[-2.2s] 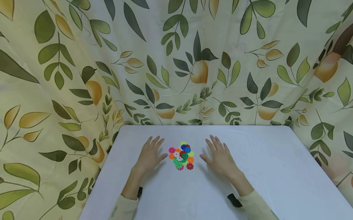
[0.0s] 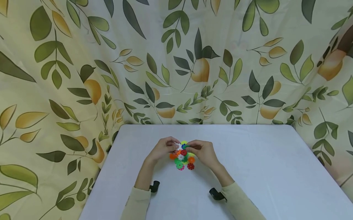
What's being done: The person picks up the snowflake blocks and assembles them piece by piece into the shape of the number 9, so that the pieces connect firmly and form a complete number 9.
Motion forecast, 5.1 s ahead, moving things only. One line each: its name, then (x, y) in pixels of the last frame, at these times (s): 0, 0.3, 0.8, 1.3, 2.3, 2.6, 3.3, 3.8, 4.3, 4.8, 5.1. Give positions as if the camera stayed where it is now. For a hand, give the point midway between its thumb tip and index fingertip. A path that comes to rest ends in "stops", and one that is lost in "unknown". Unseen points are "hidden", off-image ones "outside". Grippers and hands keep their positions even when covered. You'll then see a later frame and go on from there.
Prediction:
orange snowflake block: (191, 160) (191, 160) (191, 160) (191, 160) (191, 160) (191, 160) (191, 161) (190, 146) stops
right hand: (192, 148) (193, 146) (193, 145) (193, 146) (193, 147) (196, 155) (197, 161) (197, 147) (198, 142) stops

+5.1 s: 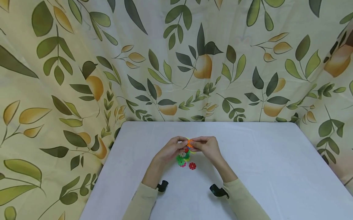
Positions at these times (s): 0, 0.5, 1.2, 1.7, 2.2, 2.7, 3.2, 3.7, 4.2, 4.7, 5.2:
white snowflake block: hidden (175, 144) (175, 145) (175, 146) (177, 148) (178, 149) (179, 151) (175, 148) stops
orange snowflake block: (190, 144) (183, 138) (183, 138) (182, 138) (185, 140) (186, 141) (187, 142) (181, 140) (179, 139) hidden hidden
red snowflake block: (192, 166) (192, 166) (192, 164) (191, 141) (190, 139) (191, 139) (191, 141) (186, 139) (183, 137) stops
light blue snowflake block: (190, 146) (190, 146) (190, 146) (190, 146) (190, 146) (190, 146) (190, 146) (190, 146) (190, 146) (189, 144) (189, 139)
left hand: (194, 142) (187, 138) (188, 138) (188, 138) (190, 139) (190, 140) (191, 141) (187, 138) stops
right hand: (198, 141) (197, 158) (197, 161) (198, 143) (198, 141) (199, 140) (198, 142) (197, 142) (197, 145) (196, 144) (196, 138)

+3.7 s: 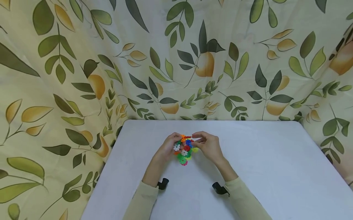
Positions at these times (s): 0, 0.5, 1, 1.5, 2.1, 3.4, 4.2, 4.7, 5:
white snowflake block: (176, 147) (175, 148) (175, 148) (174, 148) (175, 150) (172, 153) stops
green snowflake block: (178, 144) (177, 144) (177, 144) (175, 144) (177, 145) (173, 148) (171, 149) stops
orange snowflake block: (183, 139) (180, 138) hidden hidden (181, 144) (177, 143) (174, 145) stops
red snowflake block: (188, 137) (185, 136) (184, 137) (183, 137) (186, 140) (180, 140) (177, 141) stops
light blue snowflake block: (191, 145) (191, 145) (191, 143) (191, 138) (191, 138) (184, 137) stops
yellow snowflake block: (195, 150) (195, 150) (195, 150) (195, 150) (195, 150) (195, 150) (195, 149) (189, 138) (189, 138)
right hand: (198, 140) (198, 143) (198, 143) (198, 137) (199, 136) (199, 143) (201, 150) (196, 141) (196, 139)

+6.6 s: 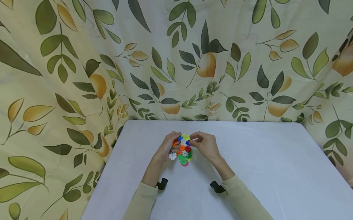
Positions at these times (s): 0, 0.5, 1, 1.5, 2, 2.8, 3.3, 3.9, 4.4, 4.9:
white snowflake block: (173, 156) (173, 156) (174, 158) (174, 159) (174, 161) (174, 164) (170, 160) (174, 162) (176, 165) (177, 165)
orange snowflake block: (175, 145) (174, 146) (174, 147) (172, 150) (172, 151) (173, 154) (168, 149) (168, 152) (170, 156) (170, 156)
light blue snowflake block: (180, 139) (179, 139) (178, 140) (176, 141) (177, 142) (180, 147) (172, 142) (173, 144) stops
yellow snowflake block: (185, 136) (184, 137) (183, 138) (181, 137) (182, 139) (184, 145) (176, 139) stops
red snowflake block: (188, 149) (188, 149) (188, 149) (191, 147) (190, 140) (188, 144) (181, 135) (180, 137) stops
red snowflake block: hidden hidden hidden (187, 151) (187, 151) (187, 151) (187, 151) (187, 151) (188, 151) (188, 139)
left hand: (187, 136) (190, 138) (190, 137) (188, 138) (187, 140) (190, 143) (185, 138) stops
right hand: (196, 141) (192, 148) (194, 151) (196, 149) (197, 137) (195, 140) (195, 135) (193, 149) (195, 151) (195, 140)

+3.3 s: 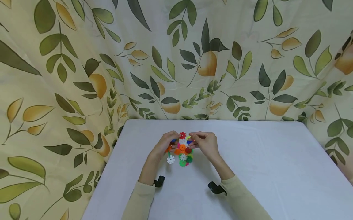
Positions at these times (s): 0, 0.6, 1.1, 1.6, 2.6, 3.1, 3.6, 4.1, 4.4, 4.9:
white snowflake block: (170, 159) (174, 162) (177, 165) (178, 165) (184, 167) (182, 164) (182, 164) (183, 164) (182, 164) (182, 167)
orange snowflake block: (168, 149) (169, 152) (171, 156) (170, 156) (175, 158) stops
red snowflake block: (188, 150) (188, 150) (189, 151) (189, 139) (186, 139) (183, 135) (184, 137) (183, 136) (182, 136) (184, 138)
green snowflake block: (189, 159) (189, 159) (189, 159) (189, 159) (189, 159) (189, 159) (189, 159) (189, 159) (192, 152) (191, 138)
right hand: (196, 135) (194, 148) (196, 150) (196, 140) (195, 140) (194, 139) (194, 157) (194, 160) (196, 154) (199, 137)

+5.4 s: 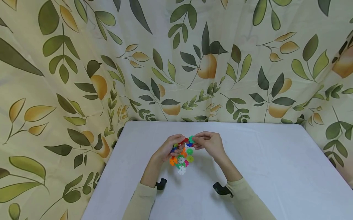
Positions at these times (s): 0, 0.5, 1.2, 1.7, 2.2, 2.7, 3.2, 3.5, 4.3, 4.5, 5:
white snowflake block: (182, 170) (182, 172) (184, 170) (184, 168) (187, 169) (189, 170) (193, 169) (192, 170) (194, 169) stops
orange snowflake block: (173, 161) (173, 162) (174, 162) (175, 162) (176, 163) (177, 164) (180, 166) stops
light blue snowflake block: (173, 150) (173, 151) (173, 151) (172, 151) (171, 153) (171, 154) (173, 156) stops
red snowflake block: (181, 143) hidden hidden (177, 143) stops
red snowflake block: (186, 140) (187, 142) (183, 141) (181, 140) (181, 142) (181, 141) (180, 141) (180, 142) (179, 141) (177, 140) hidden
green snowflake block: (191, 139) (190, 141) (190, 139) (187, 137) (186, 138) (187, 138) (185, 139) (186, 139) (183, 138) (180, 137) (182, 140)
yellow snowflake block: (190, 159) (190, 159) (190, 159) (190, 159) (191, 158) (192, 147) (192, 140) (191, 139) (188, 138) (185, 136) (186, 139)
right hand: (200, 137) (199, 138) (200, 136) (195, 157) (197, 159) (198, 148) (200, 141) (199, 140) (197, 141) (197, 145) (196, 151)

